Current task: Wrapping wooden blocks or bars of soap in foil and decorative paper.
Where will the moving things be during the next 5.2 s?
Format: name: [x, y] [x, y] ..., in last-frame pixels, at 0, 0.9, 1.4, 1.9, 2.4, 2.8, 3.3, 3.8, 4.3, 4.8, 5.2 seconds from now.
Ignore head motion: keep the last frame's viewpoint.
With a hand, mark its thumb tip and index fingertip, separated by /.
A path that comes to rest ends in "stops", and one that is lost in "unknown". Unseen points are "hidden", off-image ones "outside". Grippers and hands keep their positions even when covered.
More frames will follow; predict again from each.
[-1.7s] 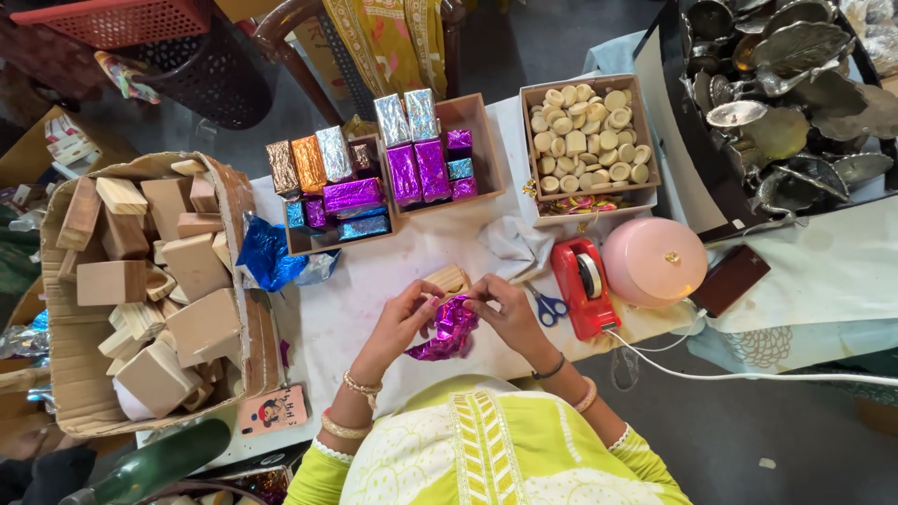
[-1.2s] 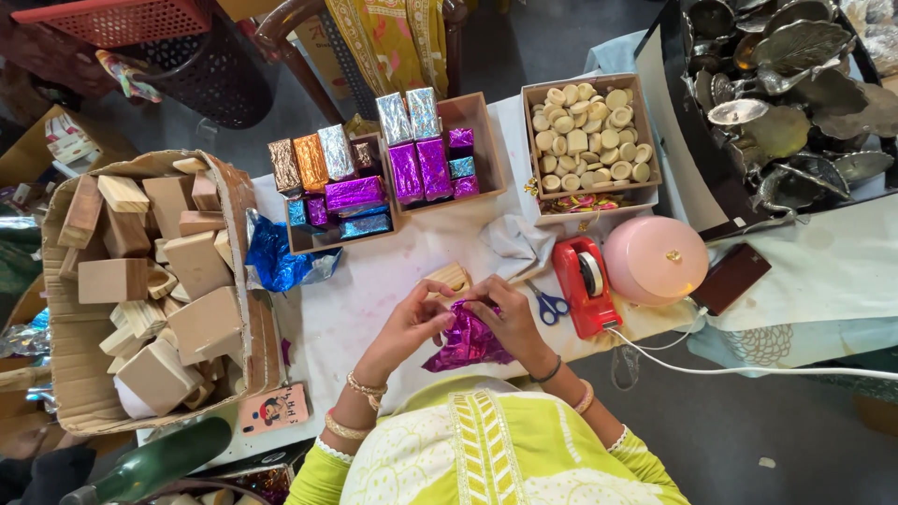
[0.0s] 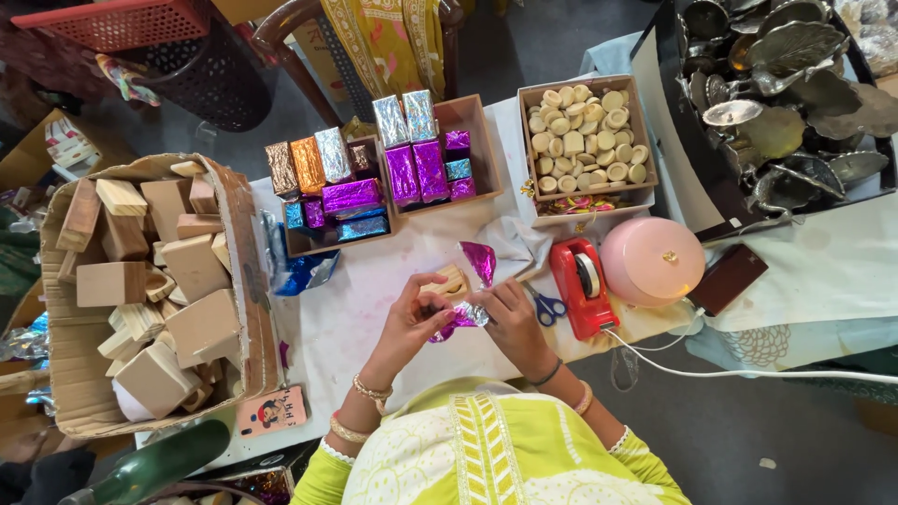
magenta and silver foil sheet: [469, 292] [483, 325] [479, 319] [476, 302] [456, 310] [466, 333] [452, 329] [434, 337] [421, 322] [392, 293] [397, 283]
left hand: [450, 315]/[445, 286] [450, 321]/[445, 307] [437, 304]/[430, 308] [408, 289]/[403, 284] [428, 306]/[417, 273] [425, 314]/[414, 279] [414, 316]/[409, 291] [410, 299]/[419, 296] [421, 297]/[431, 295] [384, 286]/[389, 275] [373, 288]/[381, 278]
right hand: [490, 312]/[473, 295] [483, 300]/[487, 296] [509, 278]/[514, 286] [511, 274]/[509, 279] [485, 291]/[495, 263] [486, 284]/[493, 266] [474, 281]/[480, 269] [449, 301]/[446, 296] [435, 326]/[434, 319] [480, 337]/[485, 335] [605, 325]/[610, 325]

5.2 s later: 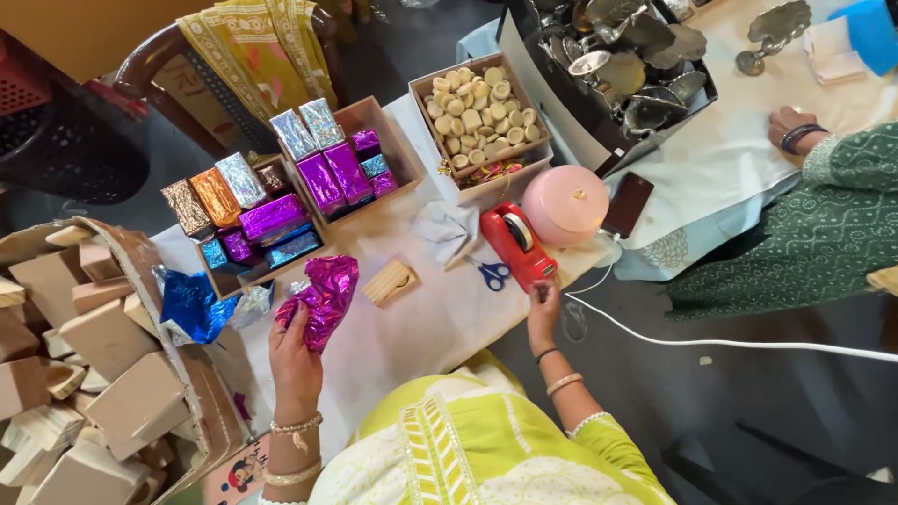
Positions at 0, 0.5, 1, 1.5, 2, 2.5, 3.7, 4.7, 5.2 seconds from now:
magenta and silver foil sheet: [323, 297] [345, 297] [340, 311] [357, 347] [351, 330] [301, 352] [388, 314] [395, 330] [393, 339]
left hand: [299, 309]/[304, 297] [297, 306]/[303, 297] [313, 306]/[324, 300] [366, 321]/[365, 307] [362, 345]/[357, 334] [340, 341]/[334, 334] [373, 368]/[378, 357] [381, 363]/[381, 351] [359, 359]/[357, 350]
right hand: [529, 283]/[533, 282] [532, 286]/[546, 276] [482, 308]/[482, 301] [375, 322]/[380, 305] [407, 269]/[387, 269] [366, 341]/[348, 332] [426, 281]/[420, 265] [385, 338]/[379, 323] [389, 343]/[375, 326]

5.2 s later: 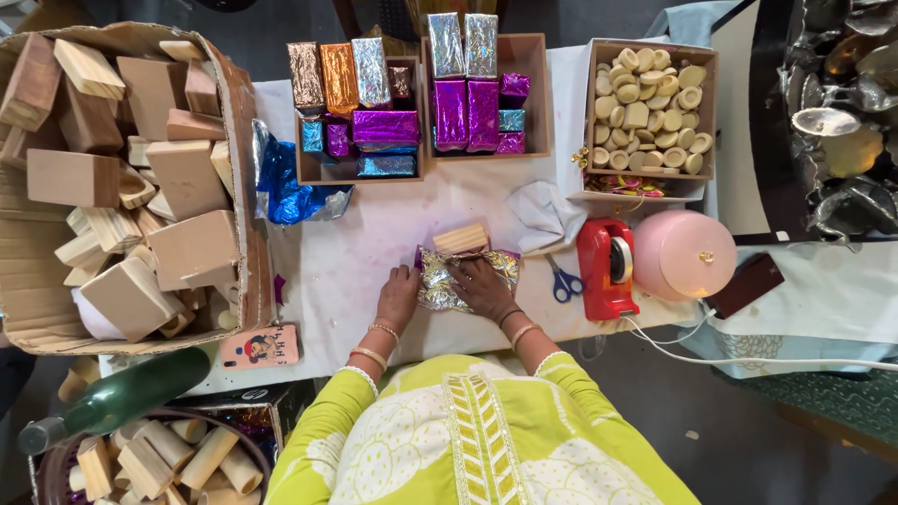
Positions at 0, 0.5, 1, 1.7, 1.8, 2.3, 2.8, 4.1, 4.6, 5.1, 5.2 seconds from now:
magenta and silver foil sheet: [456, 283] [452, 280] [451, 279] [462, 276] [461, 275] [472, 280] [469, 281] [463, 240] [460, 246] stops
small light wooden block: [460, 240] [460, 240] [460, 240] [460, 240] [460, 240] [460, 240] [465, 236] [524, 229] [473, 222] [457, 234] [455, 235]
left hand: [414, 284]/[416, 276] [400, 261]/[393, 255] [400, 239]/[401, 243] [458, 308]/[468, 271] [458, 307]/[463, 267] [452, 304]/[462, 270] [450, 295]/[459, 268] [446, 260]/[442, 220] [450, 263]/[434, 220] [443, 265]/[426, 221] [442, 265]/[425, 223]
right hand: [453, 288]/[447, 266] [457, 285]/[449, 263] [458, 285]/[449, 262] [459, 288]/[457, 266] [457, 285]/[459, 264] [515, 246]/[513, 247] [480, 251]/[471, 221] [516, 244]/[536, 230] [467, 235]/[484, 214] [458, 254]/[467, 217] [458, 257]/[468, 218]

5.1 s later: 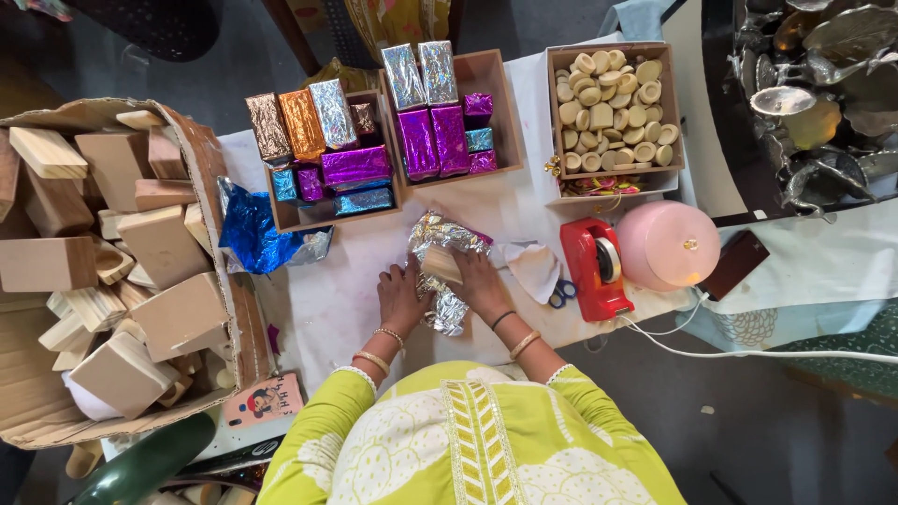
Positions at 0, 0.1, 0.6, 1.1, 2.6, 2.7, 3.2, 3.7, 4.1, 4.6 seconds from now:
left hand: [433, 296]/[410, 255] [432, 295]/[410, 256] [430, 300]/[406, 260] [423, 297]/[404, 262] [428, 288]/[436, 258] [426, 288]/[435, 258] [424, 286]/[436, 259] [425, 285]/[434, 258] [427, 287]/[431, 252] [426, 286]/[431, 241]
right hand: [446, 283]/[449, 246] [447, 286]/[451, 246] [443, 282]/[445, 248] [448, 292]/[445, 258] [473, 266]/[479, 263] [473, 264]/[480, 260] [480, 266]/[483, 258] [477, 265]/[483, 253] [445, 264]/[454, 228] [459, 270]/[454, 263]

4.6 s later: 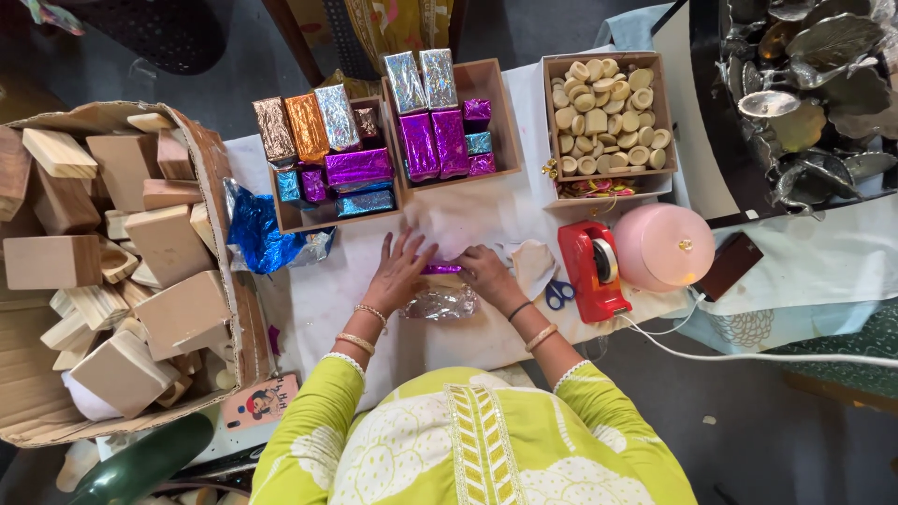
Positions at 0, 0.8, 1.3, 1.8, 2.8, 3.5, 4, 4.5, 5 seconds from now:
left hand: [427, 286]/[431, 242] [418, 294]/[430, 277] [419, 297]/[431, 281] [419, 299]/[433, 281] [407, 266]/[401, 249] [427, 280]/[430, 273] stops
right hand: [459, 272]/[454, 264] [461, 289]/[459, 285] [463, 294]/[457, 288] [461, 277]/[467, 275] [447, 285]/[440, 263] [451, 280]/[440, 264] [458, 318]/[453, 301] [453, 290]/[452, 285] [477, 316]/[458, 302]

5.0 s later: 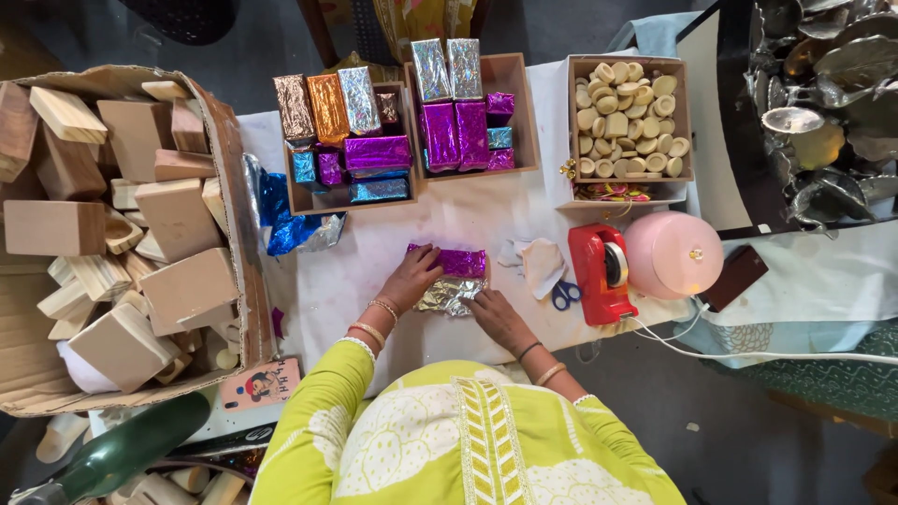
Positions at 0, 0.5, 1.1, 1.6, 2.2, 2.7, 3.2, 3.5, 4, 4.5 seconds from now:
magenta and silver foil sheet: [452, 278] [449, 267] [450, 262] [450, 263] [452, 262] stops
left hand: [430, 277]/[437, 271] [432, 279]/[435, 271] [428, 277]/[431, 264] [419, 262]/[423, 259] [424, 266]/[434, 260] [431, 264]/[437, 251] [433, 268]/[435, 261] [439, 268]/[439, 261] [430, 264]/[434, 258] [435, 269]/[442, 261]
right hand: [479, 314]/[462, 300] [475, 263]/[474, 258] [476, 254]/[475, 245] [476, 249]/[479, 245] [482, 252]/[474, 248] [468, 259]/[466, 231] [468, 257]/[464, 241] [469, 258]/[464, 244] [478, 250]/[477, 240] [476, 265]/[470, 251]

